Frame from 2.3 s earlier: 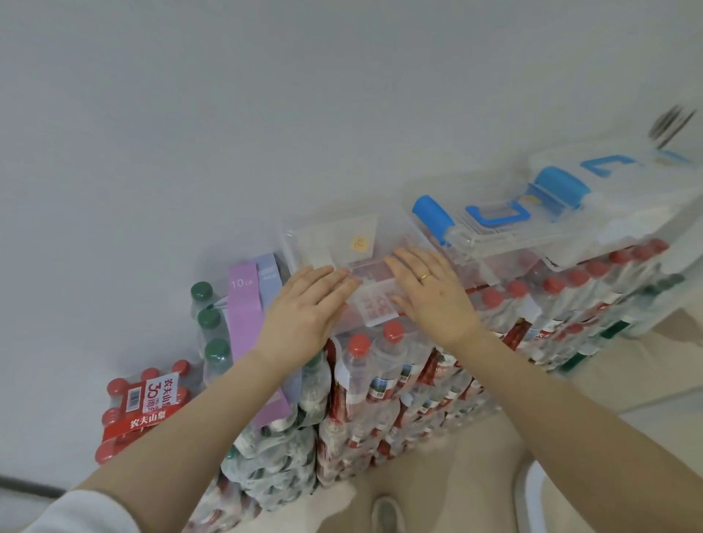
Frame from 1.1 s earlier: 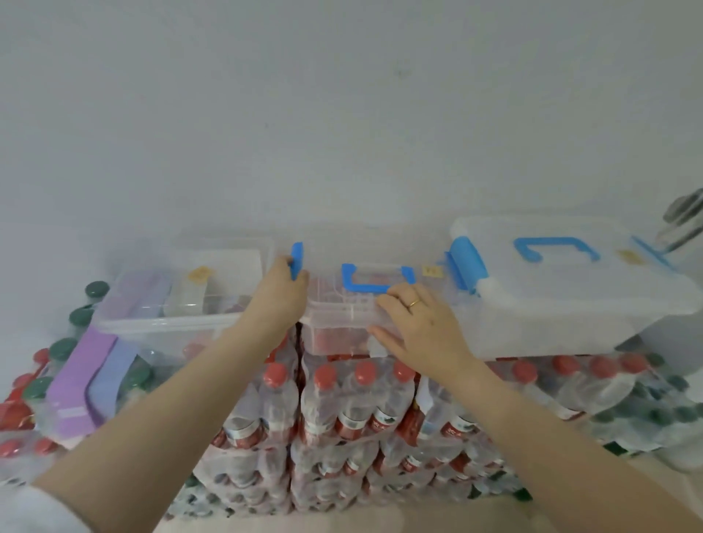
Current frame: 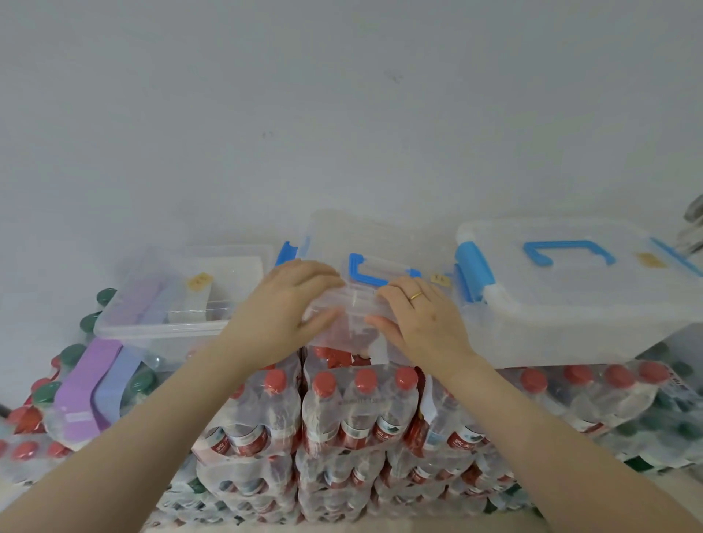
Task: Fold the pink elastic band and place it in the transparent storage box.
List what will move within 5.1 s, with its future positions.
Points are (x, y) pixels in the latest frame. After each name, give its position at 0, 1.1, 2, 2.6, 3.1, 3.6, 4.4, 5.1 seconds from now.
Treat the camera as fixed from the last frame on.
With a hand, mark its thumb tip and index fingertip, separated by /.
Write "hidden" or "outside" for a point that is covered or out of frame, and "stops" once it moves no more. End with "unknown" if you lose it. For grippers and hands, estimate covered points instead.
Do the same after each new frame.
clear lid with blue handle: (379, 262) (351, 271) (368, 260) (367, 234) (365, 241) (358, 224) (336, 238) (350, 241)
left hand: (339, 301)/(340, 276) (316, 333)/(315, 304) (317, 299)/(278, 262) (311, 317)/(285, 289) (342, 323)/(337, 312) (324, 336)/(319, 321) (265, 296)/(267, 288) outside
right hand: (368, 309)/(384, 289) (370, 329)/(375, 300) (384, 290)/(397, 274) (385, 277)/(394, 267) (381, 234)/(387, 221) (385, 198)/(376, 187) (271, 201)/(270, 197) (18, 294)/(33, 302)

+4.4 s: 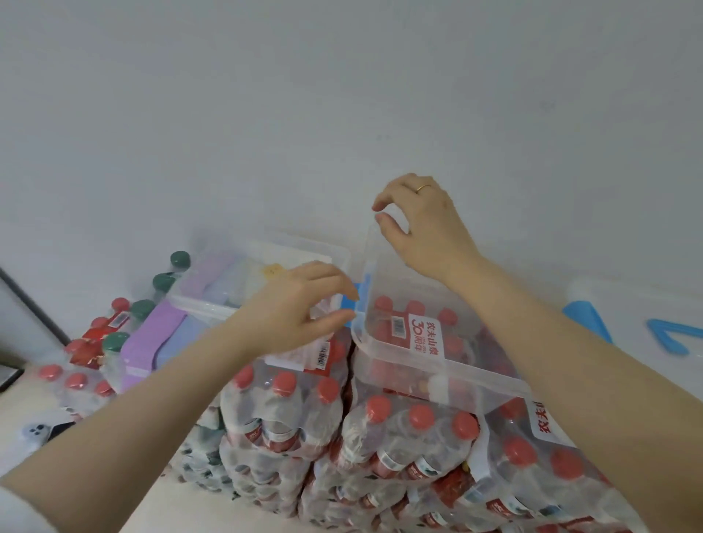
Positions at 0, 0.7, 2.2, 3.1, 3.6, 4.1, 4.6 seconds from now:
pink elastic band: (152, 335) (152, 335) (92, 388) outside outside outside outside
left hand: (358, 312)/(355, 300) (58, 252)/(82, 246) (103, 289)/(107, 306) outside outside (200, 522)/outside outside
right hand: (381, 210)/(378, 205) (115, 243)/(125, 253) (78, 373)/(87, 327) outside outside outside outside

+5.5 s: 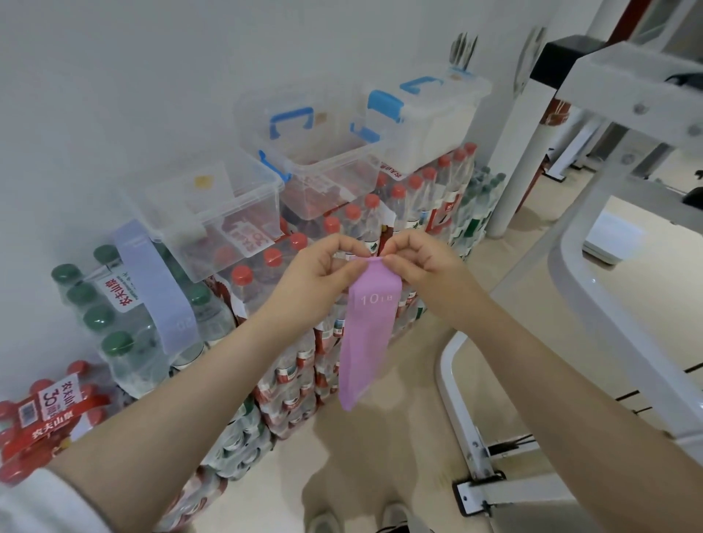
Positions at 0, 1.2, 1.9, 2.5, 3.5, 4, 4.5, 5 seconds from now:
pink elastic band: (367, 327) (362, 320) (352, 315) (341, 317) (326, 306) (331, 304) (342, 286) (349, 305)
left hand: (365, 259)/(373, 261) (341, 263)/(347, 268) (338, 268)/(337, 254) (328, 251)/(337, 238) (336, 251)/(338, 245) (325, 238)/(334, 249) (328, 231)/(342, 226) (329, 242)/(343, 237)
right hand: (383, 258)/(382, 259) (365, 267)/(362, 266) (356, 264)/(356, 254) (362, 251)/(358, 238) (347, 246)/(341, 246) (356, 243)/(348, 239) (364, 225)/(357, 223) (367, 229)/(362, 232)

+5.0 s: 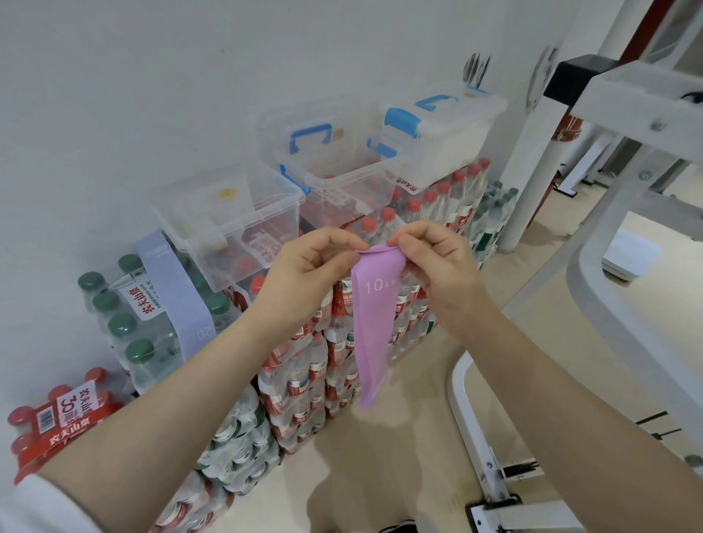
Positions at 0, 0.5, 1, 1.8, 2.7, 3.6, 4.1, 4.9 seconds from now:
pink elastic band: (375, 316) (353, 304) (360, 309) (363, 303) (362, 303) (357, 316) (387, 285) (425, 275)
left hand: (355, 253)/(370, 249) (353, 248)/(352, 236) (350, 248)/(354, 250) (355, 253)/(356, 245) (346, 249)/(360, 248) (351, 260)/(360, 256) (376, 244)/(380, 240) (421, 240)/(429, 233)
right hand: (393, 241)/(389, 244) (375, 246)/(373, 239) (370, 251)/(373, 248) (370, 249)/(369, 249) (375, 254)/(366, 252) (364, 261)/(363, 256) (391, 245)/(389, 245) (436, 239)/(435, 238)

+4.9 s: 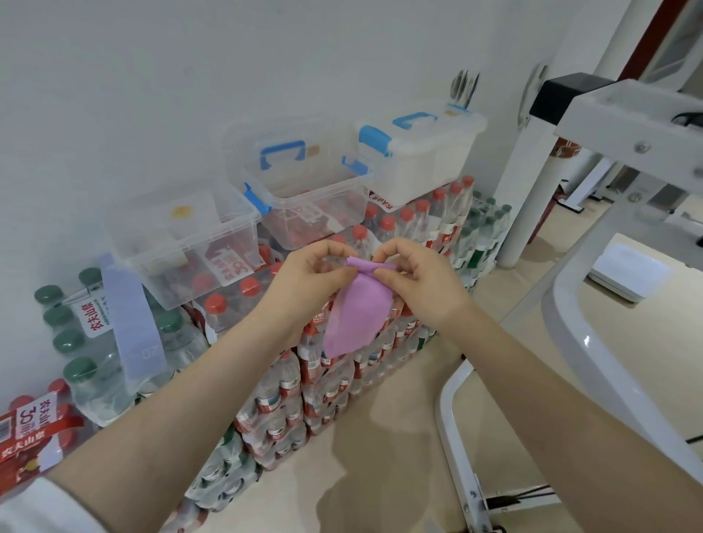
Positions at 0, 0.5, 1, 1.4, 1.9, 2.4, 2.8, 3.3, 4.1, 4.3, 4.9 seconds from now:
pink elastic band: (358, 306) (379, 315) (390, 333) (407, 335) (415, 330) (419, 316) (427, 327) (429, 331) (418, 348) (411, 325) (414, 327)
left hand: (355, 268)/(362, 262) (374, 269)/(373, 251) (385, 279)/(387, 278) (394, 292)/(395, 285) (405, 295)/(409, 287) (403, 281)/(425, 282) (417, 285)/(423, 282) (404, 273)/(423, 278) (416, 295)/(418, 281) (414, 307)/(418, 273) (420, 303)/(422, 294)
right hand: (373, 267)/(371, 266) (387, 269)/(380, 269) (397, 289)/(391, 276) (403, 285)/(404, 284) (422, 285)/(423, 284) (438, 273)/(433, 252) (446, 280)/(434, 276) (438, 280)/(434, 252) (411, 295)/(407, 274) (427, 274)/(415, 278) (421, 269)/(416, 268)

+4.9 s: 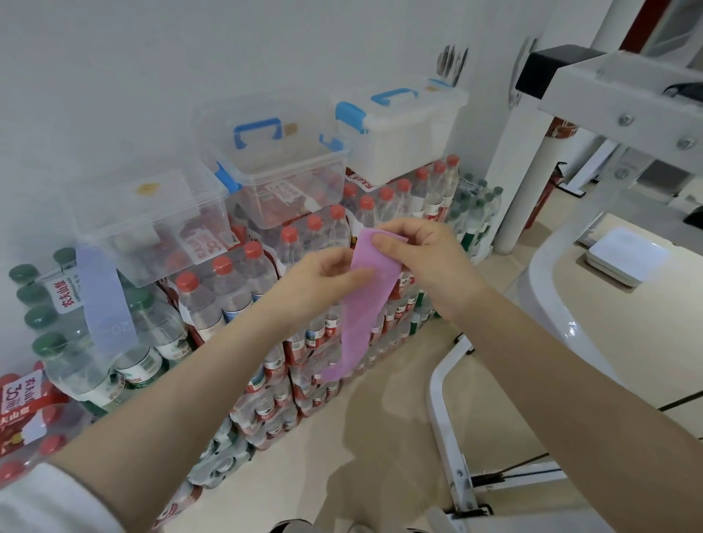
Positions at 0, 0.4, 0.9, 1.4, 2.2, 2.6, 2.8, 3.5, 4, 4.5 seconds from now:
pink elastic band: (366, 297) (371, 290) (370, 305) (365, 310) (370, 316) (375, 298) (373, 306) (370, 294) (368, 299) (360, 300)
left hand: (371, 273)/(377, 265) (365, 251)/(370, 246) (354, 242)/(363, 233) (363, 241)/(369, 234) (363, 255)/(372, 254) (362, 251)/(371, 244) (376, 255)/(371, 250) (359, 250)/(359, 253) (356, 243)/(365, 252) (350, 249)/(356, 242)
right hand: (372, 238)/(365, 237) (381, 235)/(373, 235) (384, 242)/(378, 242) (381, 248)/(372, 245) (387, 252)/(384, 250) (382, 250)/(378, 243) (377, 260)/(378, 251) (373, 253)/(373, 245) (372, 245)/(372, 239) (376, 235)/(369, 244)

